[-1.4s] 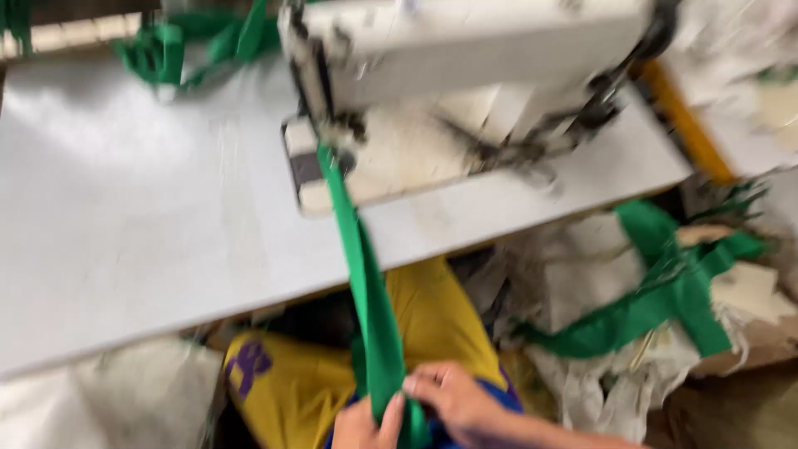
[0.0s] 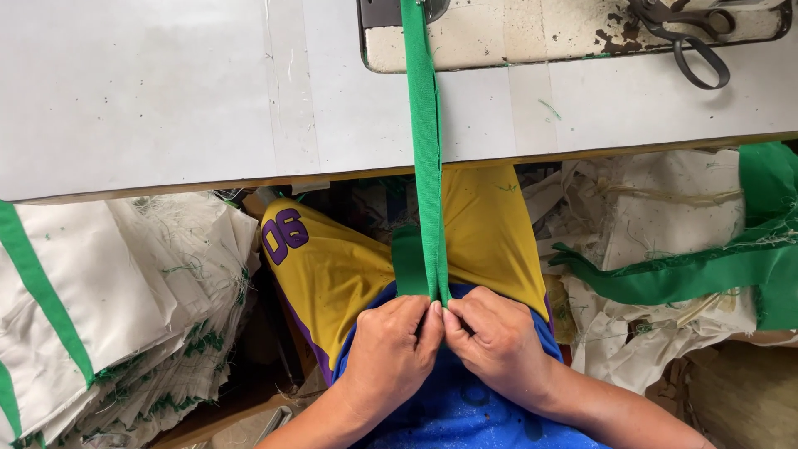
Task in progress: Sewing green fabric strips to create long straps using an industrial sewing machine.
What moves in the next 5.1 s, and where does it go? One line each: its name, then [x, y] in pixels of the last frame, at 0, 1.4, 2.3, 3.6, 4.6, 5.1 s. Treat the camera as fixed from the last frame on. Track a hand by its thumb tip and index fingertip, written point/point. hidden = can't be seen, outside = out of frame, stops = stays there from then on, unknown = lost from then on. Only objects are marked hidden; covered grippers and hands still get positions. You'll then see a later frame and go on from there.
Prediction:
long green fabric strip: [430, 200] [428, 187] [437, 204] [441, 207] [438, 174] [439, 172]
left hand: [435, 306]/[417, 333] [422, 309]/[420, 313] [441, 162]/[423, 177] [429, 184]/[423, 187] [427, 81]/[407, 95] [404, 66]/[412, 88]
right hand: [447, 306]/[455, 319] [438, 301]/[427, 287] [445, 289]/[442, 294] [465, 283]/[456, 281] [454, 287]/[451, 293] [469, 285]/[478, 305]

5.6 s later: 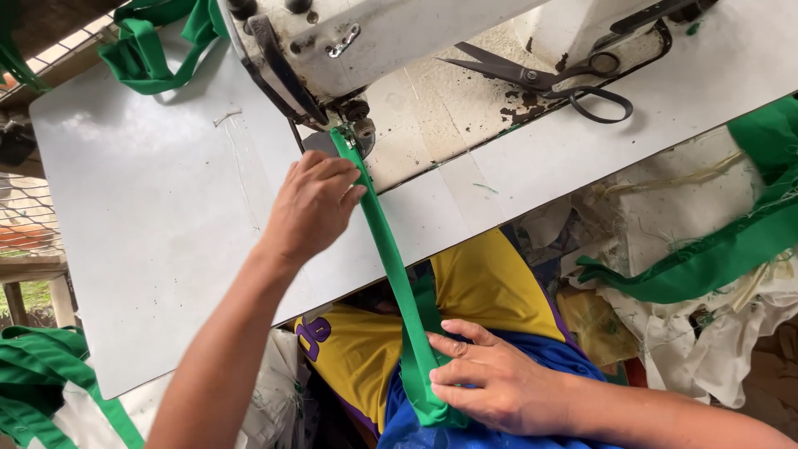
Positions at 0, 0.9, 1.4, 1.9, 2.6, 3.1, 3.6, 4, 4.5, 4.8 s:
long green fabric strip: [399, 281] [401, 282] [389, 266] [385, 250] [387, 245] [373, 228] [371, 217] [370, 216] [365, 216] [379, 222]
left hand: [364, 192]/[358, 179] [391, 250]/[381, 224] [379, 230]/[367, 208] [377, 220]/[362, 195] [388, 235]/[377, 216] [372, 211]/[365, 185] [373, 216]/[360, 205] [365, 234]/[363, 213] [353, 203]/[360, 208] [372, 215]/[376, 214]
right hand: [447, 396]/[440, 393] [450, 391]/[435, 377] [422, 357]/[414, 351] [419, 322]/[411, 322] [426, 329]/[415, 317] [399, 288]/[390, 276] [406, 273]/[389, 270] [407, 259]/[391, 257] [385, 266]/[377, 264] [404, 273]/[394, 267]

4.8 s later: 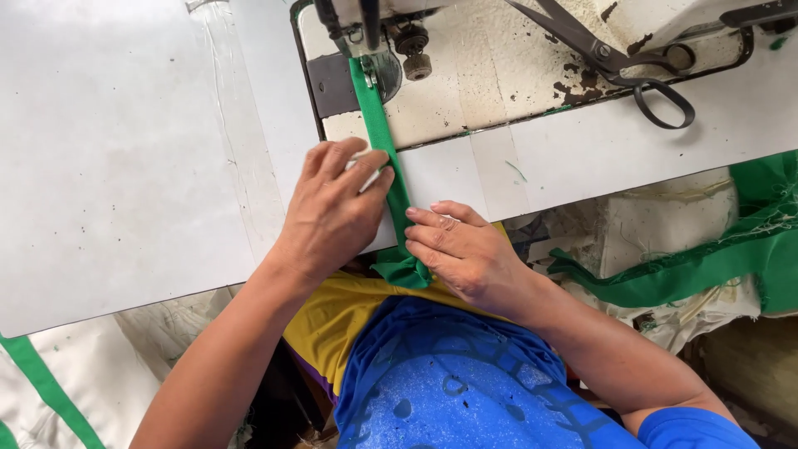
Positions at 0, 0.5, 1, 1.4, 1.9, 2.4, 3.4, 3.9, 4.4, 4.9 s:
long green fabric strip: [395, 187] [389, 188] [376, 139] [377, 145] [372, 123] [379, 153] [429, 276] [425, 282] [420, 272] [415, 280]
left hand: [385, 176]/[389, 175] [396, 210]/[390, 173] [381, 146]/[370, 112] [383, 157]/[374, 153] [371, 119]/[358, 115] [366, 105]/[364, 101] [463, 385]/[469, 368] [386, 332]/[409, 343] [418, 356]/[417, 378] [434, 370]/[417, 400]
right hand: [418, 255]/[406, 245] [408, 267]/[396, 251] [398, 186]/[383, 181] [392, 182]/[384, 179] [378, 133]/[375, 135] [416, 281]/[434, 267] [460, 341]/[441, 326] [456, 349]/[450, 348] [448, 353]/[452, 348] [442, 373]/[444, 379]

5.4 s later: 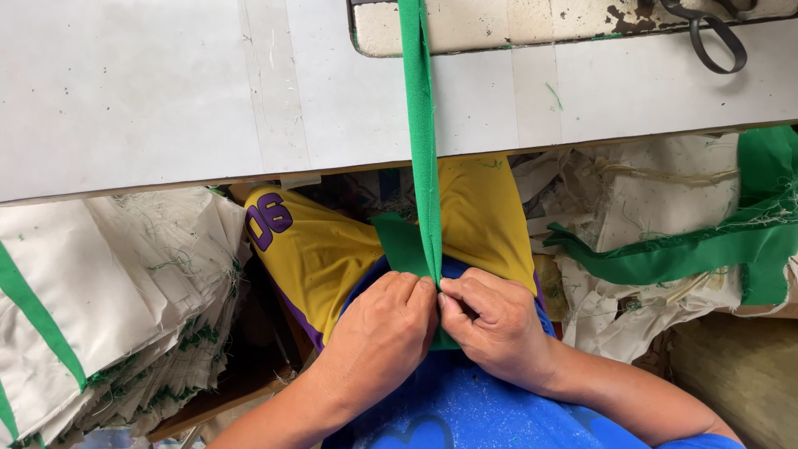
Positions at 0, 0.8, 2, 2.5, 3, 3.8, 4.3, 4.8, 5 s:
long green fabric strip: [426, 187] [413, 179] [438, 175] [438, 172] [447, 162] [428, 169] [431, 184] stops
left hand: [425, 297]/[419, 320] [414, 296]/[406, 317] [436, 127]/[418, 143] [439, 129]/[416, 146] [442, 136]/[437, 138] [411, 131]/[402, 143] [424, 159]/[409, 169] [418, 160]/[405, 170] [412, 162]/[406, 171]
right hand: [443, 292]/[439, 289] [443, 315]/[415, 287] [447, 277]/[439, 272] [449, 255]/[443, 255] [466, 264]/[458, 264] [450, 274]/[448, 275] [446, 268]/[451, 281] [451, 278]/[446, 274] [449, 277]/[446, 272]

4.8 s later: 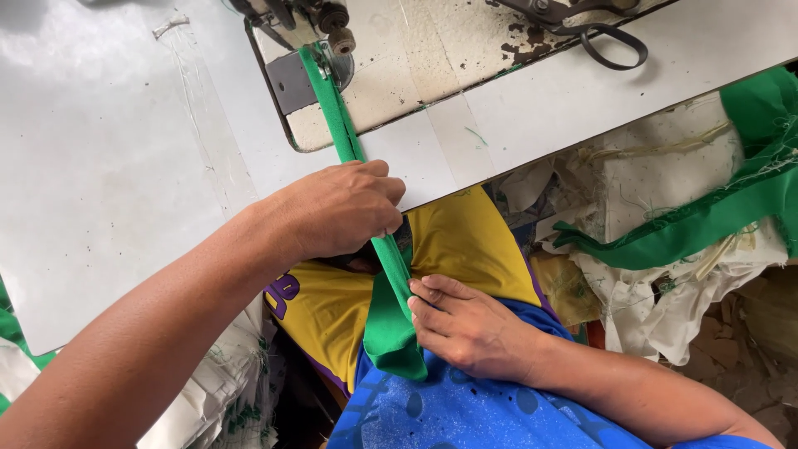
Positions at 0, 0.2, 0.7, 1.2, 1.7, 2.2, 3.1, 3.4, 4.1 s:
long green fabric strip: [385, 244] [387, 245] [389, 253] [379, 226] [379, 224] [372, 229] [369, 231] [369, 227] [354, 205]
left hand: [375, 223]/[366, 235] [371, 226]/[368, 234] [387, 223]/[378, 233] [335, 139]/[340, 145] [348, 132]/[340, 144] [343, 127]/[335, 150] [348, 143]/[341, 124] [368, 180]/[350, 144] [352, 150]/[334, 112]
right hand: [423, 325]/[422, 321] [420, 324]/[421, 319] [424, 316]/[431, 323] [417, 316]/[424, 321] [418, 319]/[423, 325] [399, 327]/[412, 331] [405, 324]/[403, 326] [406, 324]/[399, 325] [385, 286]/[377, 286]

